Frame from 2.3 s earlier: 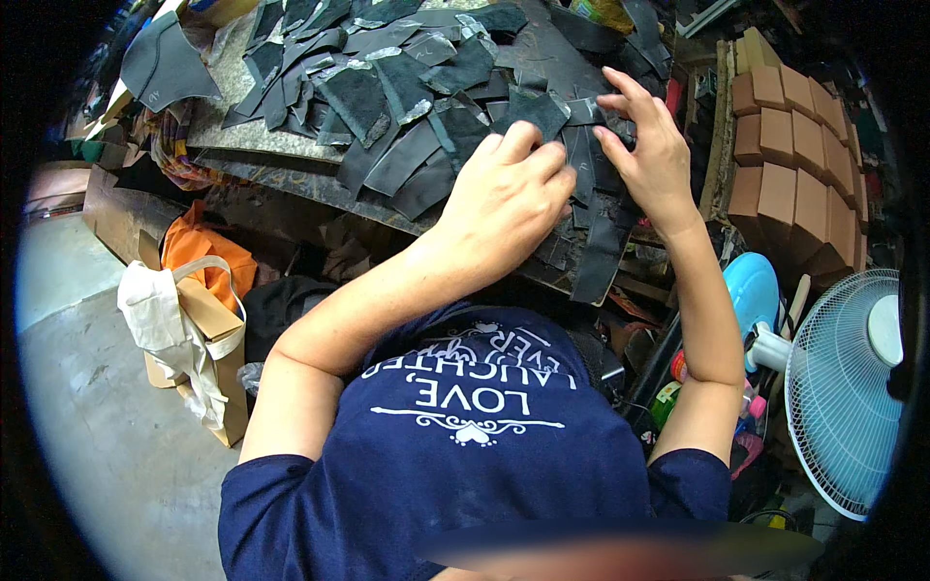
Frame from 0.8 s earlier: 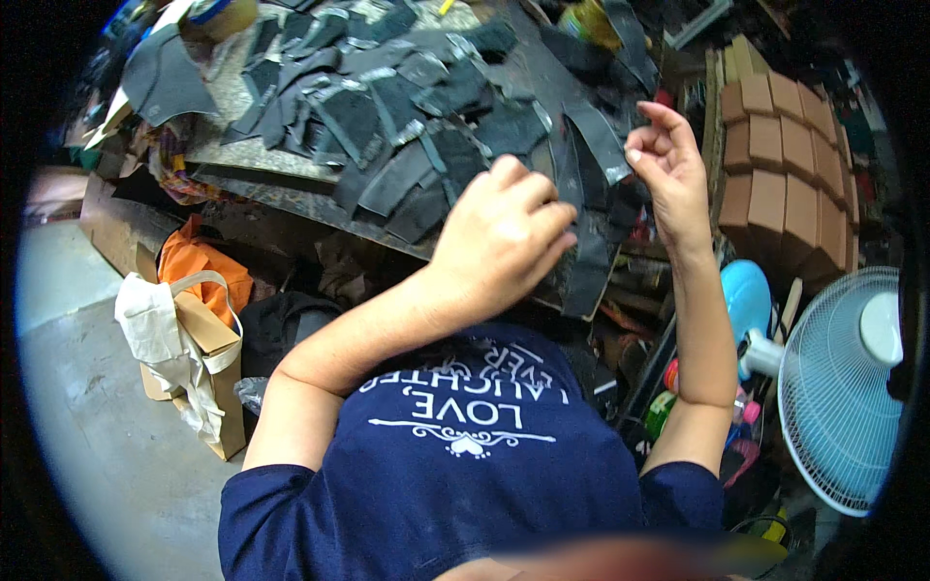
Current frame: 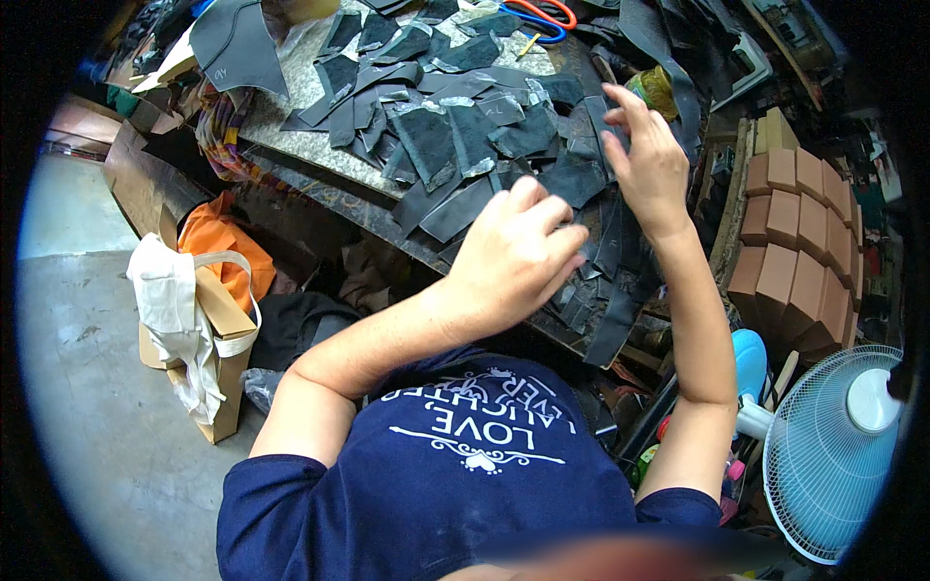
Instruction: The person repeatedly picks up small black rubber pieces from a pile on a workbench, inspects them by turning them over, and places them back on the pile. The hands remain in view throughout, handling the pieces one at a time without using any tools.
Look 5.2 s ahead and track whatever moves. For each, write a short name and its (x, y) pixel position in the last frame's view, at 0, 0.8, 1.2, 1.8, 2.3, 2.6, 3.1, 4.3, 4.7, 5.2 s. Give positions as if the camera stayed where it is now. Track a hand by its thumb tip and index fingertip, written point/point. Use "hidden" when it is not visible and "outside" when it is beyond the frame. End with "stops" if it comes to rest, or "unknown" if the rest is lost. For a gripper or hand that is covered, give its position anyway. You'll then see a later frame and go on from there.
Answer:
black rubber strip with chalk mark: hidden (613, 140) (603, 223) (620, 226) (664, 251) (666, 217) (651, 177) (615, 210) (614, 219) (612, 231)
wide angular black rubber piece: hidden (540, 125) (582, 169) (584, 195) (596, 292) (587, 260) (577, 245) (570, 212) (582, 222) (726, 232)
left hand: (567, 259)/(578, 231) (558, 150)/(538, 119) (602, 206)/(606, 202) (599, 260)/(601, 237) (588, 286)/(597, 261) (576, 259)/(580, 232) (564, 252)/(572, 217) (560, 227)/(561, 186) (574, 248)/(577, 191) (535, 248)/(545, 208)
right hand: (608, 134)/(609, 86) (616, 86)/(630, 52) (625, 190)/(635, 127) (607, 238)/(641, 161) (679, 246)/(699, 185) (686, 244)/(711, 182) (669, 202)/(697, 136) (620, 155)/(618, 101) (611, 228)/(620, 153) (734, 238)/(765, 195)

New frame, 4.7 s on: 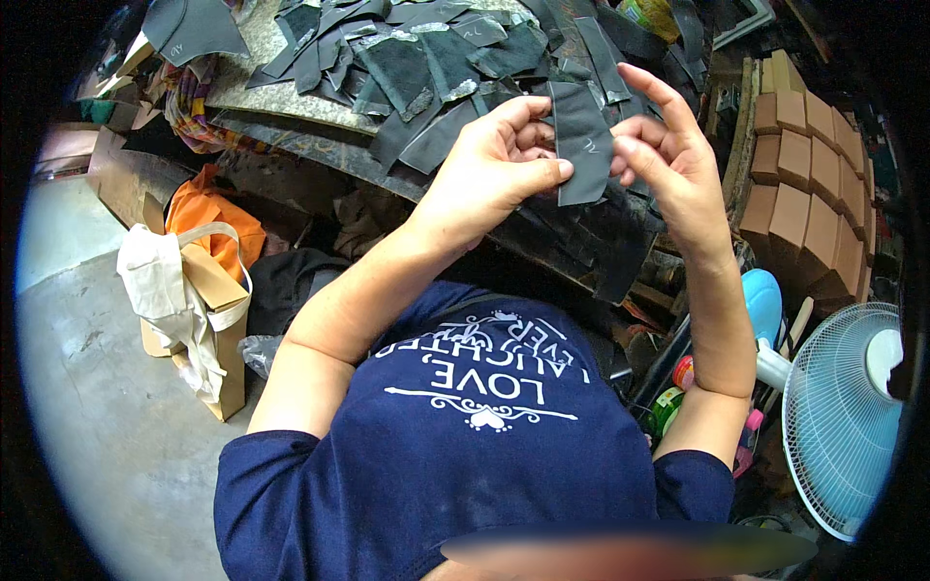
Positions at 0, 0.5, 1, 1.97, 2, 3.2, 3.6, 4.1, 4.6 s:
wide angular black rubber piece: (581, 142) (741, 160) (666, 180) (670, 187) (669, 189) hidden hidden hidden hidden
long curved black rubber strip: hidden (637, 140) (637, 140) (656, 145) (656, 150) (639, 213) stops
left hand: (574, 171)/(573, 110) (529, 173)/(538, 128) (475, 150)/(483, 122) (633, 158)/(634, 151) (636, 151)/(640, 143) (634, 145)/(641, 122) (634, 150)/(644, 127) (632, 149)/(644, 129) (638, 154)/(645, 130)
right hand: (614, 148)/(618, 69) (750, 167)/(781, 125) (671, 185)/(694, 134) (680, 178)/(694, 139) (680, 180)/(694, 140) (649, 204)/(675, 163) (651, 198)/(676, 165) stops

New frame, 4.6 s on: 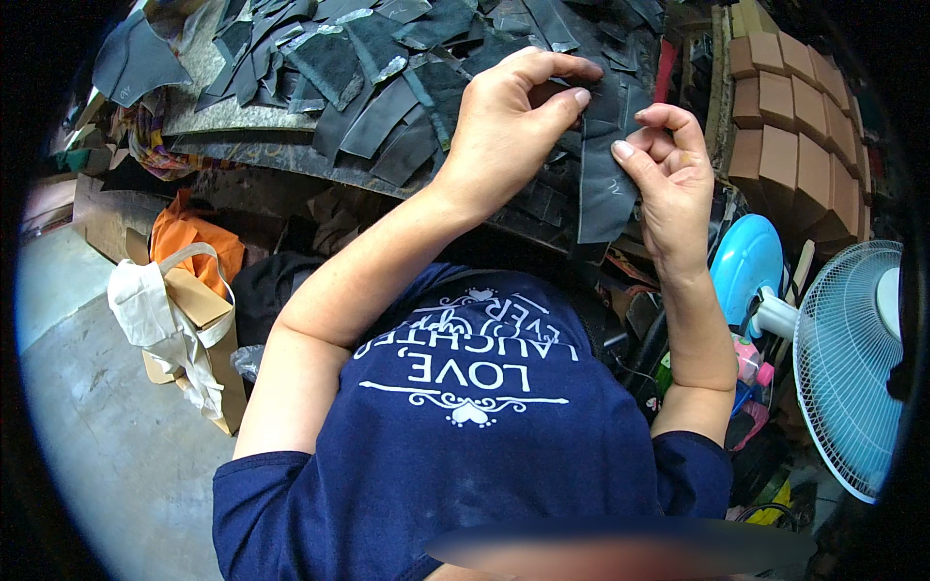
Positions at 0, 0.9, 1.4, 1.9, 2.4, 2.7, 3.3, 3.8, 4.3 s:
long curved black rubber strip: (603, 160) (615, 139) (621, 192) (560, 142) (592, 0) outside outside outside outside
left hand: (590, 100)/(595, 74) (603, 157)/(603, 103) (618, 161)/(617, 110) (544, 86)/(540, 33) unknown
right hand: (614, 143)/(636, 109) (614, 160)/(644, 107) (631, 168)/(652, 99) (594, 182)/(597, 79) (579, 28)/outside (623, 2)/outside (561, 29)/outside (570, 34)/outside (588, 5)/outside

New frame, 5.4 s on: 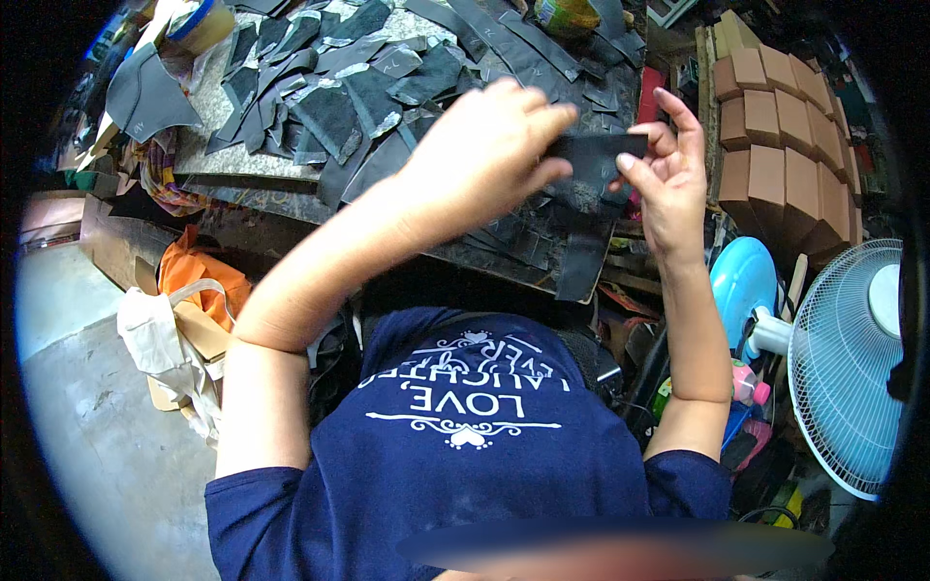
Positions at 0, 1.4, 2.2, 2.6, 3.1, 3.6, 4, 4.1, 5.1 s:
black rubber strip with chalk mark: (552, 148) (552, 148) (552, 148) (552, 148) (564, 153) (602, 111) (610, 163) (611, 171) (614, 176)
plain black rubber strip: (596, 148) (646, 138) outside hidden hidden hidden hidden hidden hidden
left hand: (555, 160)/(563, 118) (520, 210)/(514, 206) (484, 208)/(470, 207) (464, 203)/(457, 201) (494, 216)/(482, 211) (517, 226)/(512, 208) (518, 231)/(516, 219) (518, 231)/(517, 219) (539, 240)/(537, 226)
right hand: (620, 156)/(654, 92) (666, 132)/(717, 77) outside (606, 48)/outside (582, 173)/(583, 107) (648, 130)/(664, 84) (622, 177)/(626, 123) (617, 191)/(619, 132) (673, 154)/(704, 115)

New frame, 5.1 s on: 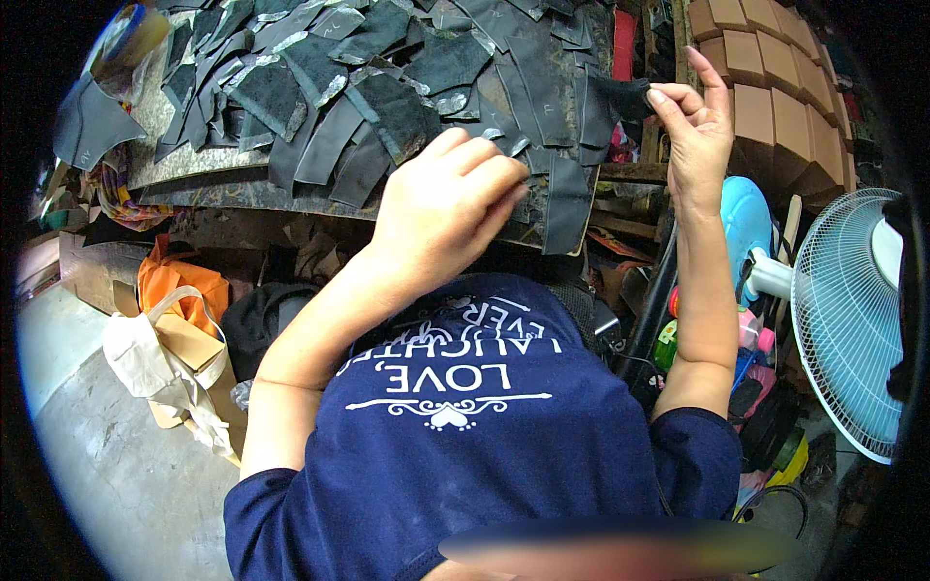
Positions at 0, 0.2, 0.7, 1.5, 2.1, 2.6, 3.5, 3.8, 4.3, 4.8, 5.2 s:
short dark rubber piece: (622, 97) (644, 89) (598, 100) (639, 83) (595, 104) (546, 95) hidden hidden hidden hidden hidden
tapered black rubber piece: hidden hidden hidden hidden hidden hidden hidden hidden (497, 5) (506, 24) (572, 50)
left hand: (517, 192)/(513, 177) (535, 198)/(536, 182) (530, 203)/(534, 186) (520, 203)/(517, 188) (524, 220)/(517, 206) (475, 246)/(483, 227) (475, 176)/(466, 124) (476, 175)/(466, 122) (484, 168)/(478, 105) (469, 131)/(481, 103) (479, 129)/(478, 108)
right hand: (657, 91)/(688, 50) (683, 89)/(709, 54) (629, 111)/(640, 69) (672, 98)/(706, 64) (594, 134)/(605, 76) (551, 107)/(544, 43) (475, 98)/(427, 38) (474, 84)/(440, 20) (526, 7)/outside (534, 30)/outside (594, 58)/outside

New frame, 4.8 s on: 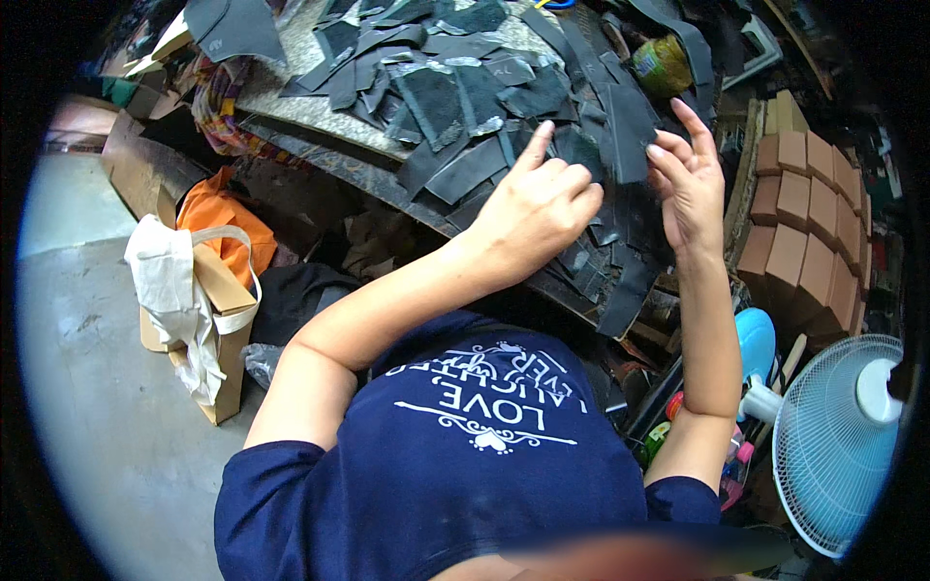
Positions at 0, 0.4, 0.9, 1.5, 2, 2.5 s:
tapered black rubber piece: (629, 131) (670, 171) (709, 190) (711, 221) (732, 237) (654, 189)
left hand: (575, 209)/(592, 190) (582, 210)/(588, 193) (582, 212)/(595, 191) (545, 216)/(561, 202) (545, 226)/(559, 210) (516, 202)/(520, 181)
right hand: (651, 146)/(673, 102) (686, 185)/(716, 139) (723, 211)/(751, 174) (725, 233)/(749, 188) (743, 242)/(765, 209) (671, 189)/(698, 127)

